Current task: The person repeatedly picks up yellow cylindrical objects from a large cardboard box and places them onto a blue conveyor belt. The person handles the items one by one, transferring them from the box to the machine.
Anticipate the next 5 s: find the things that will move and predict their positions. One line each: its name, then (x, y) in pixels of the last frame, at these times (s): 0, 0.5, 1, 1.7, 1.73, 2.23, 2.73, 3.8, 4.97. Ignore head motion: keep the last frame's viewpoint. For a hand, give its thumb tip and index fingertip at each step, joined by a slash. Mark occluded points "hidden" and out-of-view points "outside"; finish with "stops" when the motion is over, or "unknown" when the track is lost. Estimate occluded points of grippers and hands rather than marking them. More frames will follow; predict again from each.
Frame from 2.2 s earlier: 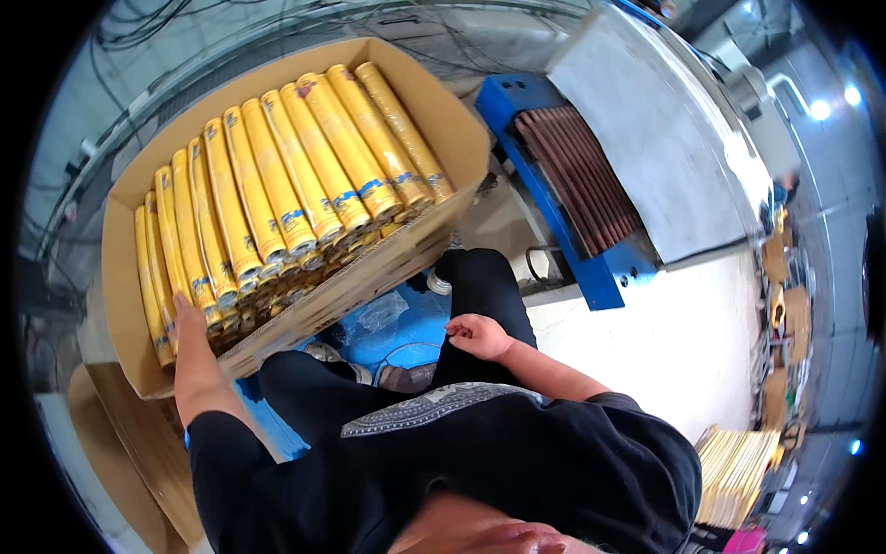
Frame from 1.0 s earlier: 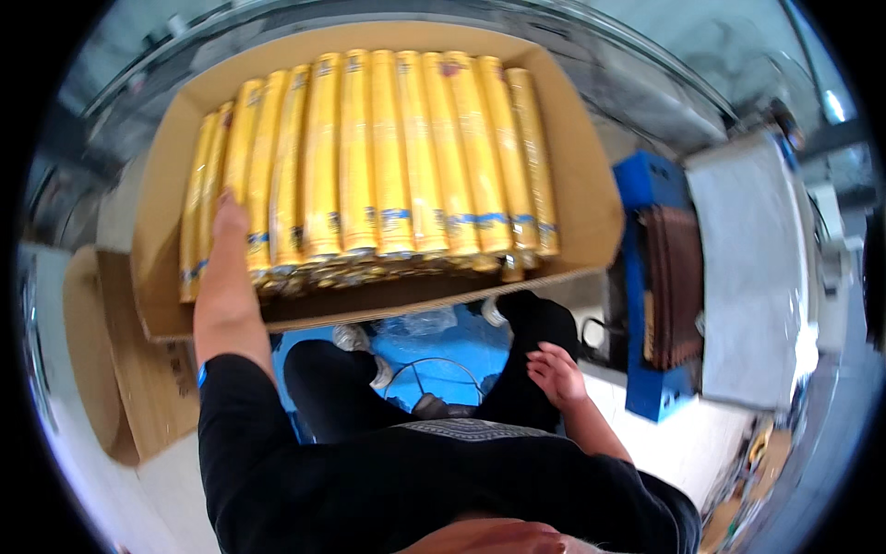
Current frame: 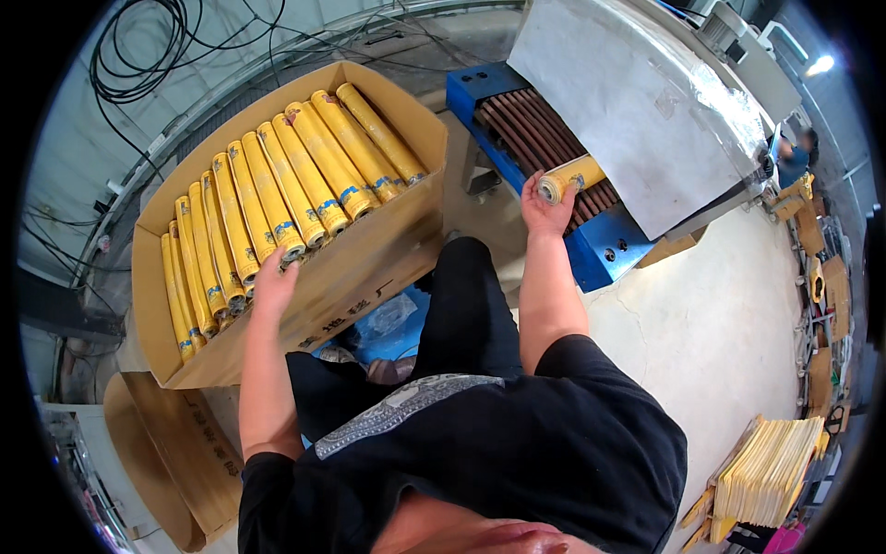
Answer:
yellow wrapped roll: (572, 179) (459, 227) (272, 173) (173, 265) (175, 268) (179, 273) (180, 283) stops
left hand: (293, 264)/(280, 247) (457, 300)/(430, 258) (288, 311)/(243, 271) (188, 310)/(176, 302) (191, 314)/(180, 305) (201, 317)/(193, 305) (259, 272)/(241, 257) (277, 291)/(264, 283) (277, 290)/(264, 282)
right hand: (574, 185)/(551, 174) (416, 335)/(406, 316) (410, 333)/(399, 319) (444, 296)/(438, 298) (443, 295)/(438, 297) (436, 295)/(429, 297) (442, 279)/(426, 289) (443, 277)/(425, 287) unknown

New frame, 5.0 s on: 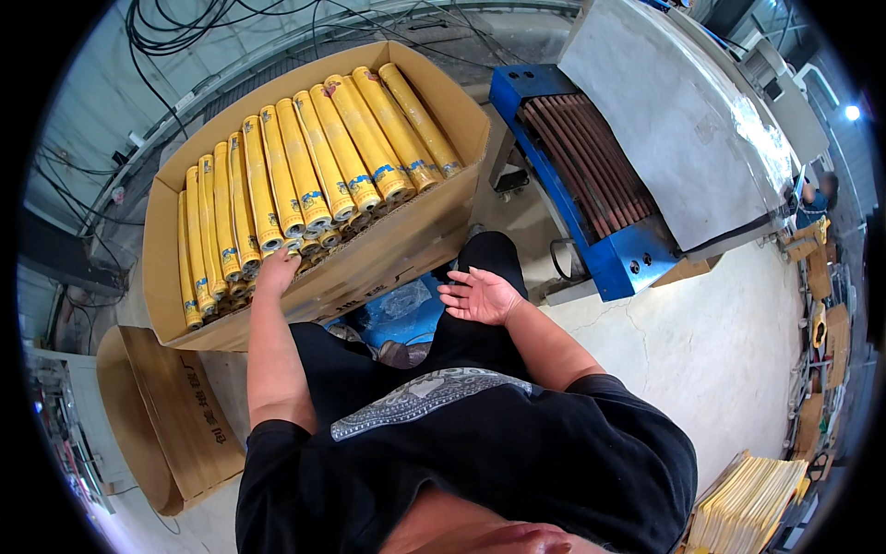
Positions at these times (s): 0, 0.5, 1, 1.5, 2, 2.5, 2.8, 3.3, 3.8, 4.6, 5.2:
yellow wrapped roll: hidden hidden hidden hidden (612, 169) (612, 169) (592, 173) (403, 217) (164, 210) (182, 247) (182, 247)
left hand: (297, 258)/(284, 249) (297, 257)/(284, 249) (297, 258)/(285, 249) (297, 257)/(283, 248) (297, 257)/(284, 248) (296, 257)/(285, 249) (295, 255)/(288, 251) (431, 280)/(410, 229) (188, 259)/(163, 247) (239, 271)/(231, 268) (280, 257)/(271, 246)

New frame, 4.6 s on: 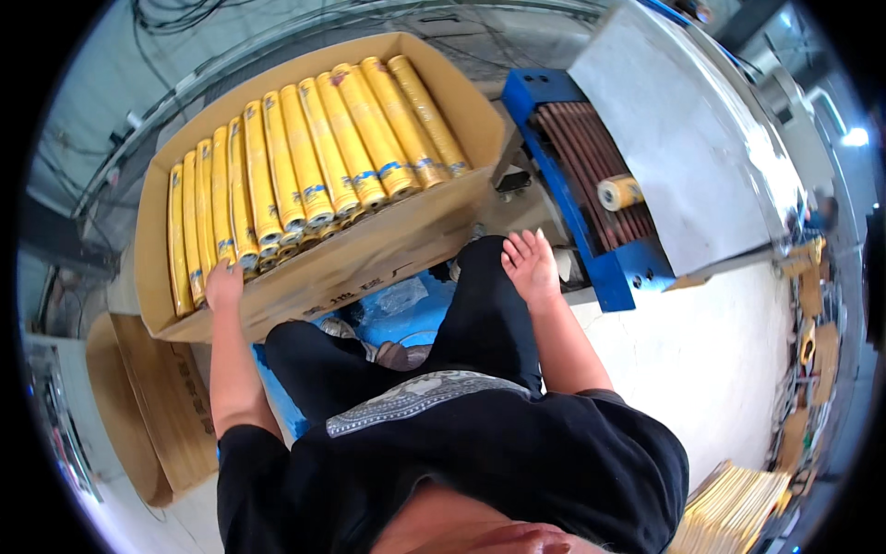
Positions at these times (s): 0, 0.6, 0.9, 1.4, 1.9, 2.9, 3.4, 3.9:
yellow wrapped roll: (620, 191) (612, 197) (540, 236) (433, 95) (431, 104) (422, 101) (419, 104) (419, 108)
left hand: (236, 264)/(227, 260) (280, 253)/(270, 242) (460, 261)/(445, 232) (394, 203)/(370, 175) (295, 245)/(293, 253) stops
right hand: (541, 232)/(522, 231) (595, 191)/(581, 182) (452, 307)/(451, 285) (431, 193)/(438, 168) (428, 224)/(442, 183) (451, 172)/(464, 161) (438, 169)/(450, 155) (440, 173)/(445, 175)

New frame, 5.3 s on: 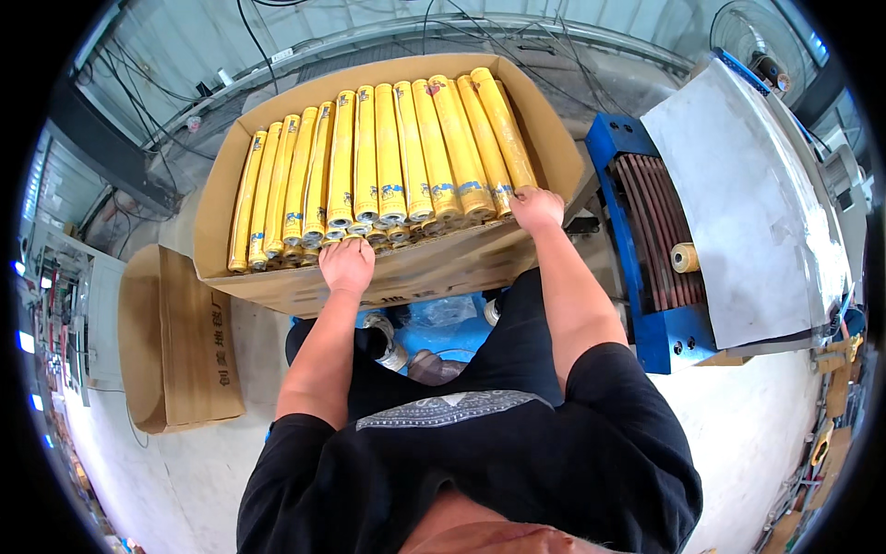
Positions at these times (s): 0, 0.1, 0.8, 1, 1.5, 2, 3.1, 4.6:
yellow wrapped roll: (685, 258) (685, 258) (669, 258) (642, 244) (405, 209) (279, 168) (257, 172) (283, 175)
left hand: (364, 243)/(359, 248) (366, 241)/(361, 247) (365, 240)/(360, 246) (390, 237)/(377, 229) (423, 279)/(411, 255) (297, 213)/(281, 199) (253, 244)/(234, 238) (346, 217)/(334, 199)
right hand: (517, 199)/(521, 199) (521, 199)/(524, 196) (670, 257)/(655, 241) (612, 240)/(600, 230) (412, 344)/(404, 322) (451, 362)/(445, 350) (476, 327)/(465, 333) (464, 330)/(455, 333)

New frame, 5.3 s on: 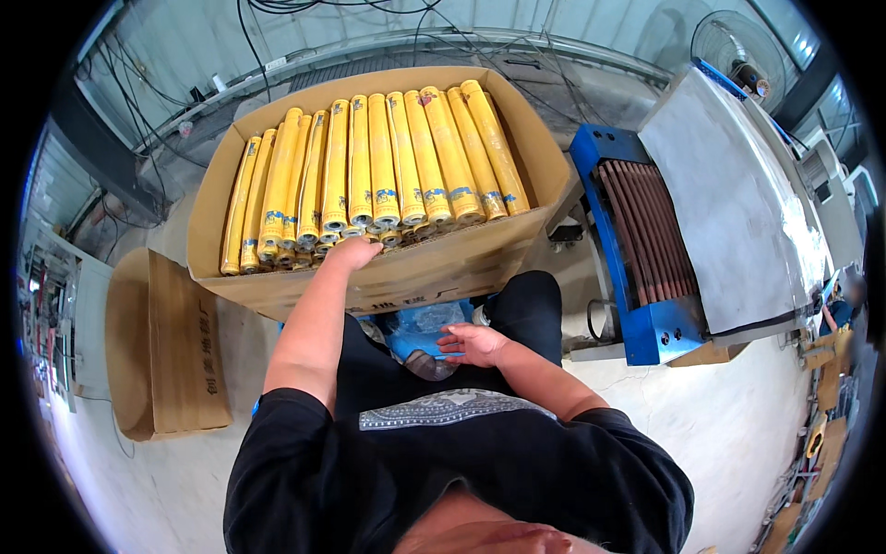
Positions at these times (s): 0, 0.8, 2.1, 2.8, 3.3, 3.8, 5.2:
yellow wrapped roll: hidden hidden (660, 235) (660, 235) (631, 235) (412, 195) (305, 166)
left hand: (381, 247)/(368, 247) (379, 245)/(367, 245) (380, 245)/(367, 245) (380, 244)/(366, 241) (383, 239)/(372, 235) (434, 261)/(422, 232) (301, 231)/(282, 219)
right hand: (449, 328)/(441, 331) (450, 327)/(443, 331) (451, 327)/(443, 331) (568, 271)/(548, 265) (617, 228)/(606, 224) (426, 312)/(420, 288) (584, 272)/(570, 272)

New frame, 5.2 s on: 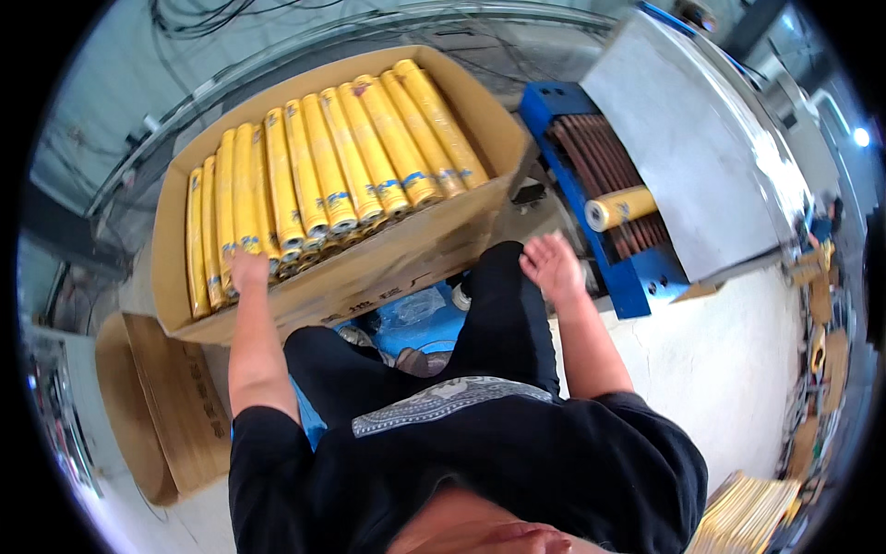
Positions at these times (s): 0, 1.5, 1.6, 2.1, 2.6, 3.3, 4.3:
yellow wrapped roll: (622, 208) (253, 181) stops
left hand: (257, 258)/(236, 251) (284, 264)/(265, 246) (286, 263)/(268, 254) (293, 269)/(282, 269) (288, 266)/(280, 265) stops
right hand: (555, 235)/(540, 237) (457, 331)/(452, 317) (452, 327)/(447, 317) (453, 303)/(444, 305) stops

